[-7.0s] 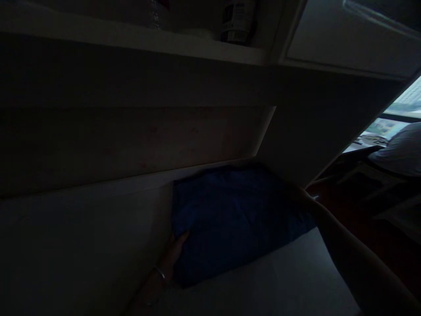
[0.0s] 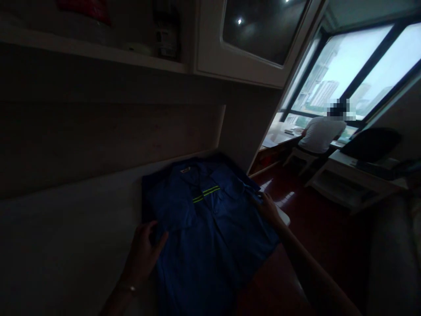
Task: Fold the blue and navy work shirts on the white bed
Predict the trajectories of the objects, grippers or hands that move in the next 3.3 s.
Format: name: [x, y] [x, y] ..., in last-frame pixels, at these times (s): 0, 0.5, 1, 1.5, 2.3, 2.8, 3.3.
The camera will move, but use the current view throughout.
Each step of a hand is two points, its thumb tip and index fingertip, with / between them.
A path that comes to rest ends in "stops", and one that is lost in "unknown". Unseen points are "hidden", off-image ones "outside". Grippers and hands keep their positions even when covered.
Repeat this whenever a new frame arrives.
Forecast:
blue work shirt with thin yellow stripes: [214, 233] [210, 235] outside outside outside outside outside
left hand: [167, 233]/[157, 223] [147, 227]/[153, 224] unknown
right hand: [252, 197]/[254, 193] [230, 180]/[229, 182] [176, 179]/[177, 179] [139, 212]/[141, 216] [69, 233]/[77, 221] [100, 224]/[97, 218] [162, 191]/[160, 187]

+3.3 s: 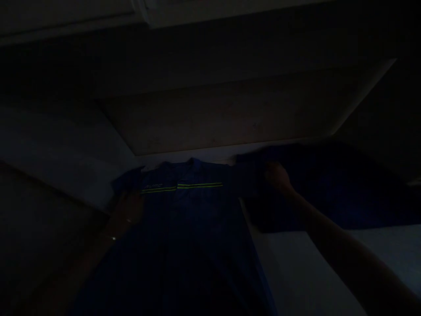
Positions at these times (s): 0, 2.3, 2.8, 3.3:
blue work shirt with thin yellow stripes: [178, 241] [187, 192] [192, 211] [192, 211]
navy work shirt with wide reflective stripe: [329, 189] [329, 189] [308, 194] [324, 195]
left hand: [142, 204]/[146, 197] [219, 176]/[217, 174] [257, 204]/[247, 197] [266, 203]/[259, 197]
right hand: [266, 171]/[261, 167] [290, 194]/[280, 194] [311, 156]/[307, 157] unknown

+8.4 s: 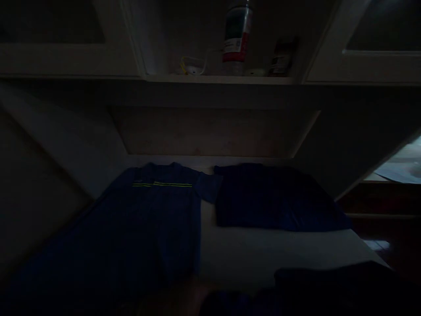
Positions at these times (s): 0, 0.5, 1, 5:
navy work shirt with wide reflective stripe: [322, 294] [172, 259] [108, 244] [155, 205]

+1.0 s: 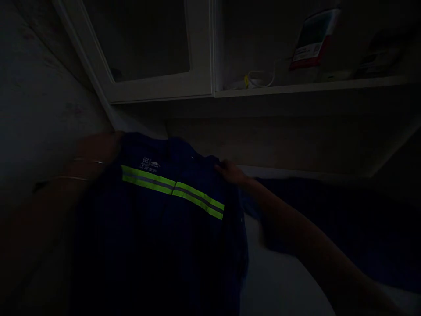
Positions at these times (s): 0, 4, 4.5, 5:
navy work shirt with wide reflective stripe: [164, 241] [201, 211] stops
folded navy work shirt: [342, 228] [342, 228] [342, 228] [326, 221]
right hand: [213, 166]/[216, 167] outside [365, 213]/[358, 208] [334, 194]/[335, 196]

